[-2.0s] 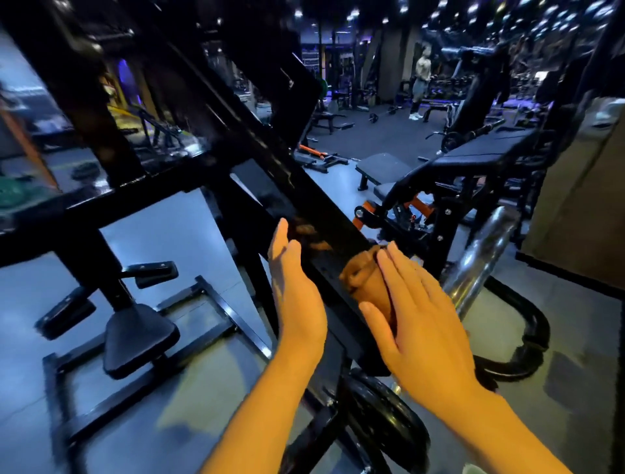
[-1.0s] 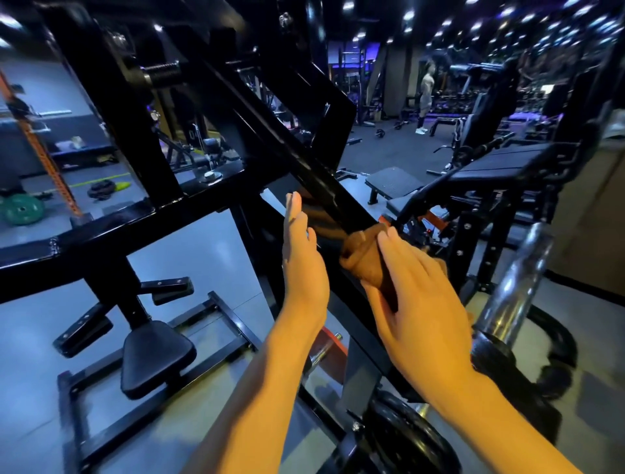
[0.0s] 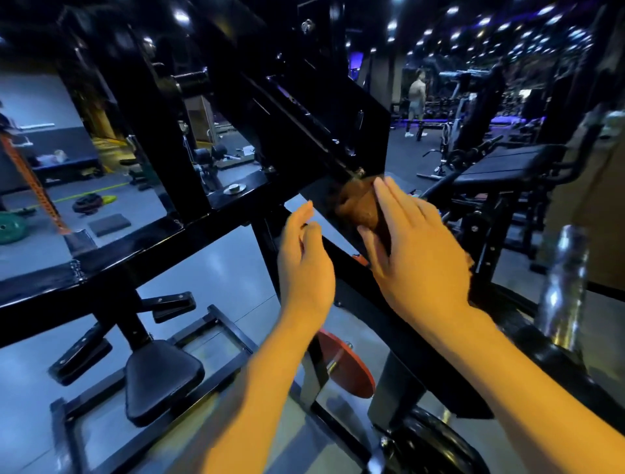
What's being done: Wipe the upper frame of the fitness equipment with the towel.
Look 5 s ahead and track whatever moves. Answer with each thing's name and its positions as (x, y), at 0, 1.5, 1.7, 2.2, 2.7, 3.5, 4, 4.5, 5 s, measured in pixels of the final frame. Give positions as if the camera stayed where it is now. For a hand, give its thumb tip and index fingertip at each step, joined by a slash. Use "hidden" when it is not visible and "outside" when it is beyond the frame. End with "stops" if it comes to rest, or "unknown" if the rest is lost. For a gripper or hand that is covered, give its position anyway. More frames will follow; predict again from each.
brown towel: (368, 209) (236, 85) (250, 100) (212, 66) (200, 57) (263, 110) (241, 89) (293, 139) (370, 215)
left hand: (313, 220)/(315, 199) (201, 101)/(175, 97) (197, 99)/(175, 96) (186, 102)/(175, 97) (187, 99)/(178, 98) (186, 106)/(173, 102) (201, 101)/(190, 84) (293, 169)/(295, 159) (310, 222)/(323, 203)
right hand: (365, 229)/(386, 182) (236, 98)/(244, 55) (253, 116)/(262, 70) (219, 77)/(223, 38) (207, 67)/(211, 26) (264, 129)/(275, 85) (242, 107)/(251, 61) (294, 155)/(304, 110) (378, 246)/(380, 196)

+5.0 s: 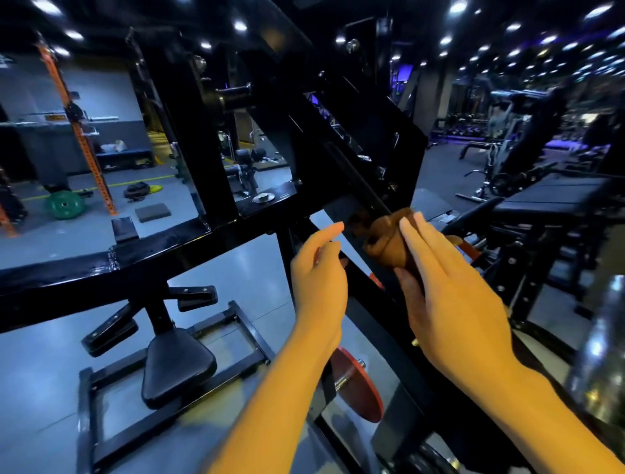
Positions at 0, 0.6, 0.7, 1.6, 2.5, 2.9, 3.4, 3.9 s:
brown towel: (394, 242) (360, 271) (350, 266) (279, 106) (237, 58) (256, 83) (270, 99) (271, 95)
left hand: (332, 242)/(347, 224) (338, 223)/(337, 258) (329, 215)/(319, 258) (221, 114)/(208, 88) (218, 120)/(210, 78) (215, 114)/(212, 79) stops
right hand: (398, 276)/(406, 224) (361, 217)/(335, 219) (357, 206)/(329, 224) (287, 132)/(296, 75) (238, 56)/(251, 28) (256, 80)/(274, 43) (269, 95)/(288, 63) (270, 85)/(290, 82)

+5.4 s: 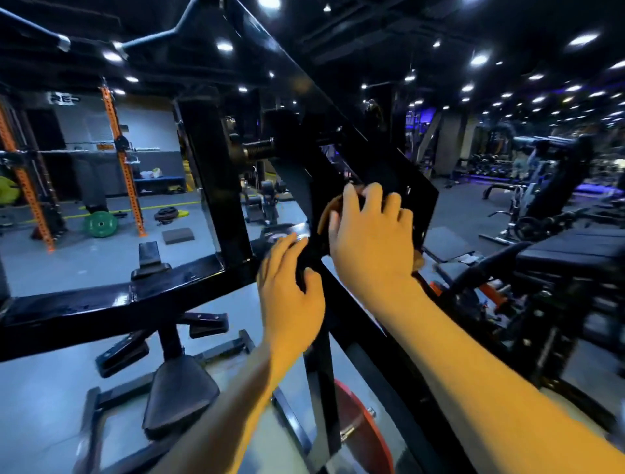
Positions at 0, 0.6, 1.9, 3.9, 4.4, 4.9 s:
brown towel: (340, 217) (458, 361) outside hidden outside outside
left hand: (305, 267)/(304, 236) (366, 329)/(386, 308) outside/(483, 429) unknown
right hand: (340, 216)/(360, 191) (460, 363)/(474, 324) outside/(597, 467) unknown

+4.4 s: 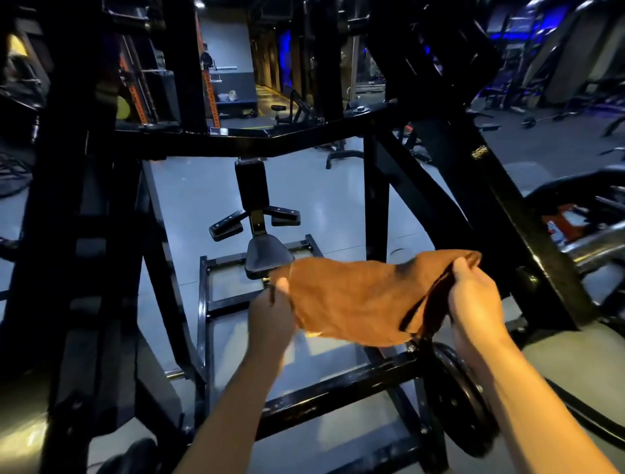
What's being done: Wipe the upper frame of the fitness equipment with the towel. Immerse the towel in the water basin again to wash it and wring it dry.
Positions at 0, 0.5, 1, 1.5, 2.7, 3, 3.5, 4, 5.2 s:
brown towel: (371, 298) (381, 309) (413, 342) (391, 338) (363, 398) (350, 409) (354, 433) (364, 402) (376, 394)
left hand: (283, 277)/(298, 301) (312, 301)/(299, 303) (396, 323)/(394, 327) (372, 283)/(380, 283) (330, 384)/(328, 380) (323, 369)/(317, 380) (322, 411)/(326, 413) (349, 396)/(348, 398) (368, 388)/(364, 383)
right hand: (451, 260)/(442, 274) (445, 243)/(421, 252) (421, 260)/(417, 293) (433, 302)/(379, 321) (389, 383)/(396, 380) (369, 365)/(369, 388) (360, 417)/(356, 399) (373, 395)/(377, 401) (386, 416)/(372, 373)

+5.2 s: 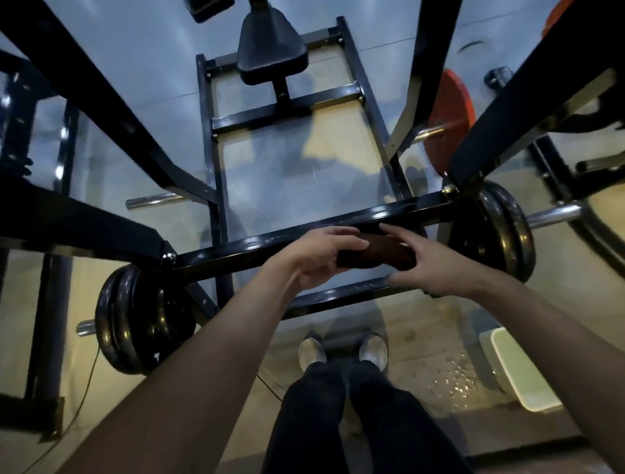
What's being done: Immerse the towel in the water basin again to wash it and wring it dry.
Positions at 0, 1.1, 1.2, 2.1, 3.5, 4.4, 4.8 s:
brown towel: (376, 253) outside (607, 434) (516, 368) (510, 361) (532, 360) (529, 364)
left hand: (364, 247)/(362, 237) (602, 425)/(608, 403) (585, 426)/(598, 408) (511, 358)/(511, 353) (493, 348)/(518, 353) (518, 351)/(528, 355) (520, 360)/(523, 359)
right hand: (383, 283)/(377, 225) outside (612, 455)/(622, 442) (526, 379)/(530, 372) (508, 375)/(512, 362) (528, 364)/(533, 359) (521, 361)/(526, 369)

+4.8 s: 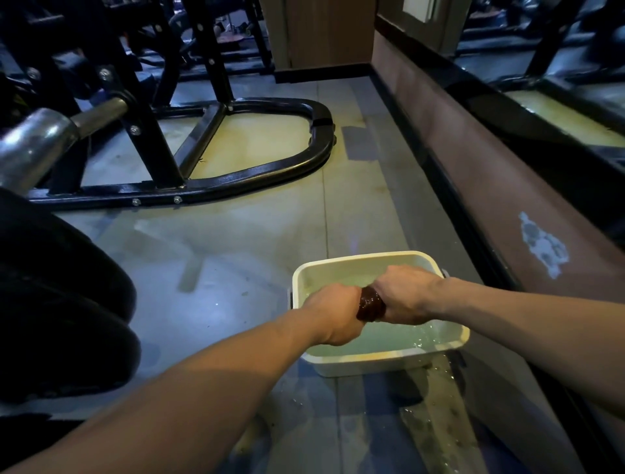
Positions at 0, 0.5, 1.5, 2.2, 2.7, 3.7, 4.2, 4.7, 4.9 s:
brown towel: (370, 303) (366, 336) (360, 320) (367, 332) (364, 312) (363, 286) (351, 293) (366, 293) (369, 293)
left hand: (363, 317)/(362, 310) (355, 353)/(356, 335) (349, 336)/(345, 336) (353, 342)/(352, 336) (356, 329)/(362, 321) (352, 292)/(355, 283) (363, 291)/(365, 297) (349, 302)/(352, 288) (359, 300)/(367, 276)
right hand: (366, 315)/(380, 311) (374, 354)/(371, 343) (366, 334)/(361, 316) (380, 352)/(372, 339) (373, 316)/(368, 296) (365, 296)/(366, 293) (365, 323)/(354, 264) (366, 303)/(377, 301) (368, 319)/(378, 313)

